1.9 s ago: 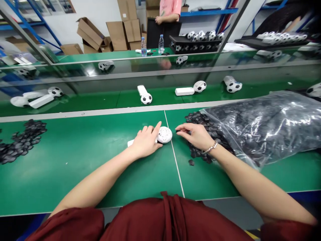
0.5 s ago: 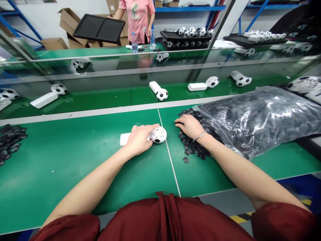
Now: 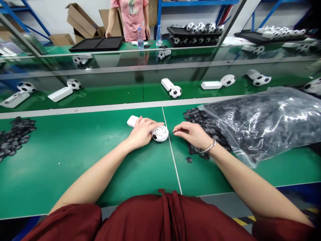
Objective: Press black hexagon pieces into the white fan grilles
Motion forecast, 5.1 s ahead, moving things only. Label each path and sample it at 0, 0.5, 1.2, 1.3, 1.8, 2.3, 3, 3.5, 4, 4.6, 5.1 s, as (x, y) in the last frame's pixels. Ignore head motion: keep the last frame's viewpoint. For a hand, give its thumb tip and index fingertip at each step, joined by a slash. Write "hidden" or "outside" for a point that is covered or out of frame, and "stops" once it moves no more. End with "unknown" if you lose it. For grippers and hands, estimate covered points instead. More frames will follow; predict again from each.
white soccer-ball handheld fan: (149, 129) (148, 128) (153, 129) (154, 128) (156, 127) (155, 126) (158, 123) (158, 124) (161, 128) stops
black hexagon piece: (174, 133) (163, 140) (163, 141) (159, 142) (153, 140) (153, 140) hidden hidden hidden hidden hidden
black hexagon piece: hidden hidden hidden (182, 123) (169, 137) (161, 140) (161, 140) (161, 140) (151, 137) (151, 138) hidden
left hand: (149, 132)/(164, 125) (166, 145)/(162, 125) (165, 146)/(164, 127) (162, 146)/(166, 129) (156, 144)/(166, 130) (162, 143)/(167, 133) (160, 143)/(167, 133) (163, 144)/(161, 126) (153, 142)/(159, 126) (159, 140)/(161, 128) (160, 142)/(161, 129)
right hand: (175, 132)/(174, 133) (163, 139)/(166, 140) (182, 123)/(182, 122) (184, 124)/(183, 125) (170, 138)/(169, 133) (162, 140)/(164, 140) (161, 140)/(166, 138) (186, 117)/(185, 119) (164, 137)/(164, 137) (160, 136)/(162, 136) (160, 136)/(163, 136)

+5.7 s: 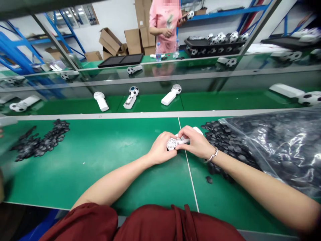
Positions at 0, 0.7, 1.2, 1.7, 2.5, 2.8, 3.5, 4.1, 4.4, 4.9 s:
white soccer-ball handheld fan: (183, 139) (197, 82) (274, 100) stops
white soccer-ball handheld fan: (101, 100) (109, 96) (118, 97) (165, 146) (172, 154) (173, 154) (171, 153) (173, 151) stops
black hexagon piece: hidden hidden hidden hidden (188, 147) (188, 148) (182, 150) stops
left hand: (176, 152)/(177, 141) (120, 101)/(106, 97) (124, 106)/(115, 100) (153, 160)/(160, 139) (174, 153)/(178, 135) (174, 152)/(178, 134) (181, 153)/(177, 134) (181, 152)/(178, 137) stops
right hand: (177, 147)/(179, 139) (201, 103)/(207, 99) (206, 119)/(207, 113) (207, 137)/(206, 136) (190, 148)/(185, 146) (191, 148)/(187, 147) (184, 151)/(183, 151) (181, 150)/(183, 138) (181, 151)/(183, 137) (185, 143)/(185, 135)

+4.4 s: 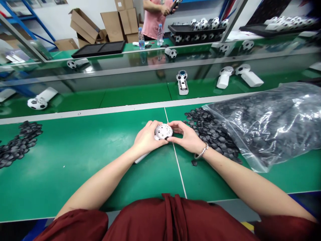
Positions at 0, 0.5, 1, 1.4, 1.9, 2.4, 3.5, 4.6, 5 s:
white soccer-ball handheld fan: (155, 140) (155, 142) (147, 130) (149, 131) (148, 130) (149, 129) (159, 125) stops
black hexagon piece: (167, 139) (168, 138) (156, 136) (156, 139) (156, 138) hidden hidden hidden hidden
black hexagon piece: hidden hidden (171, 132) (168, 136) (166, 138) (165, 138) (159, 139) (158, 139) hidden
black hexagon piece: hidden hidden hidden hidden hidden hidden (181, 126) (168, 139) (167, 137)
left hand: (167, 141)/(163, 126) (166, 141)/(163, 127) (150, 135)/(164, 122) (154, 140)/(166, 125) (167, 141)/(165, 126) (166, 140)/(165, 126) (164, 144)/(170, 128) (168, 142)/(170, 130) (167, 141)/(169, 131)
right hand: (167, 139)/(168, 126) (171, 132)/(171, 124) (172, 133)/(170, 132) (170, 137)/(169, 137) (166, 138)/(171, 138) (167, 138)/(165, 128) (184, 127)/(178, 126) (170, 138)/(169, 138) (167, 139)/(170, 138)

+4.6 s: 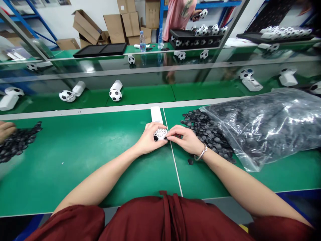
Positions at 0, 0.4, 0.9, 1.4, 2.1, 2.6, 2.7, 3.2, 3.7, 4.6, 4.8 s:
white soccer-ball handheld fan: (159, 125) (160, 125) (158, 126) (159, 127) (162, 127) (172, 114) (163, 83) (141, 81) (151, 83) (208, 116) (208, 116)
black hexagon piece: (166, 138) (165, 137) (163, 139) (157, 138) (156, 138) hidden hidden hidden hidden hidden hidden
black hexagon piece: hidden hidden hidden (181, 120) (164, 137) (162, 133) hidden hidden hidden hidden hidden
left hand: (166, 141)/(167, 129) (164, 140)/(167, 131) (162, 143)/(167, 132) (162, 143)/(163, 128) (165, 140)/(164, 130) (158, 133)/(159, 124) (151, 113)/(147, 104) (131, 86)/(134, 86) (151, 89)/(146, 88) (153, 148)/(148, 136) (152, 150)/(149, 141)
right hand: (168, 138)/(167, 138) (164, 138)/(168, 137) (183, 122)/(183, 123) (181, 122)/(179, 121) (165, 136)/(165, 136) (164, 134)/(166, 132) (168, 130)/(169, 130) (167, 134)/(168, 136) (167, 136)/(167, 139) (180, 127)/(181, 127) unknown

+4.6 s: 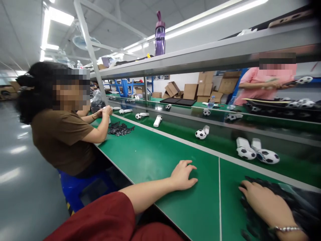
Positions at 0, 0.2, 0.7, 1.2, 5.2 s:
left hand: (198, 181)/(197, 169) (197, 182)/(196, 173) (196, 179)/(196, 172) (200, 184)/(204, 179) (203, 176)/(206, 166)

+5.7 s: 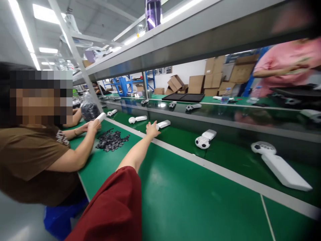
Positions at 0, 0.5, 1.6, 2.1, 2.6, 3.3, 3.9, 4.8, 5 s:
white soccer-ball handheld fan: (161, 125) (185, 154) outside outside outside outside outside outside outside
left hand: (160, 134)/(155, 123) (183, 164)/(176, 150) outside outside outside outside/(271, 238) outside/(271, 240) outside outside

